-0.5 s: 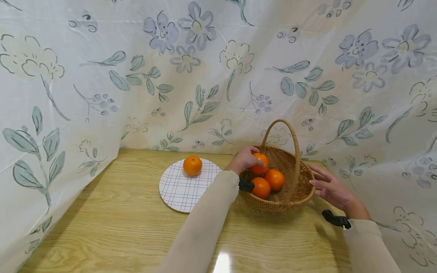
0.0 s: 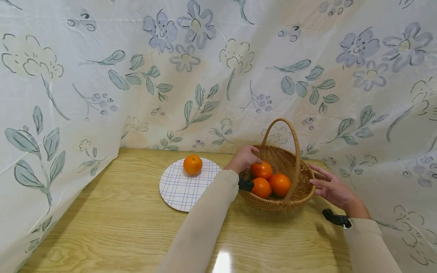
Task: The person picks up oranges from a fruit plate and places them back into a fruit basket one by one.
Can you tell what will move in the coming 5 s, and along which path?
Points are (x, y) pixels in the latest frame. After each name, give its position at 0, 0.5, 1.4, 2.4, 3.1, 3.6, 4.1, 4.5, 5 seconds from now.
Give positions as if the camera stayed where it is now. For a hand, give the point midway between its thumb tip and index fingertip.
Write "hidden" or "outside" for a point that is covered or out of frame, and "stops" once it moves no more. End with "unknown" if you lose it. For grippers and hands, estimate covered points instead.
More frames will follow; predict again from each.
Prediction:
left hand: (263, 158) (264, 149) (229, 144) (197, 156) (196, 162) stops

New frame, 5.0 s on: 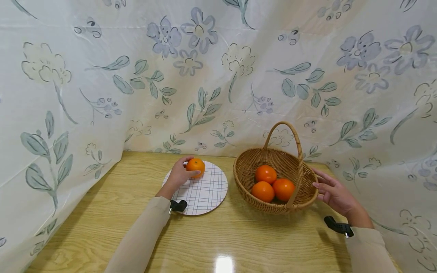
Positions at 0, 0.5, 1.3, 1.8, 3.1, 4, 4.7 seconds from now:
bright orange: (195, 168) (196, 168) (200, 170) (208, 170) (230, 155) (249, 147) (267, 149)
left hand: (197, 164) (197, 165) (203, 167) (211, 168) (234, 152) (254, 143) (272, 146)

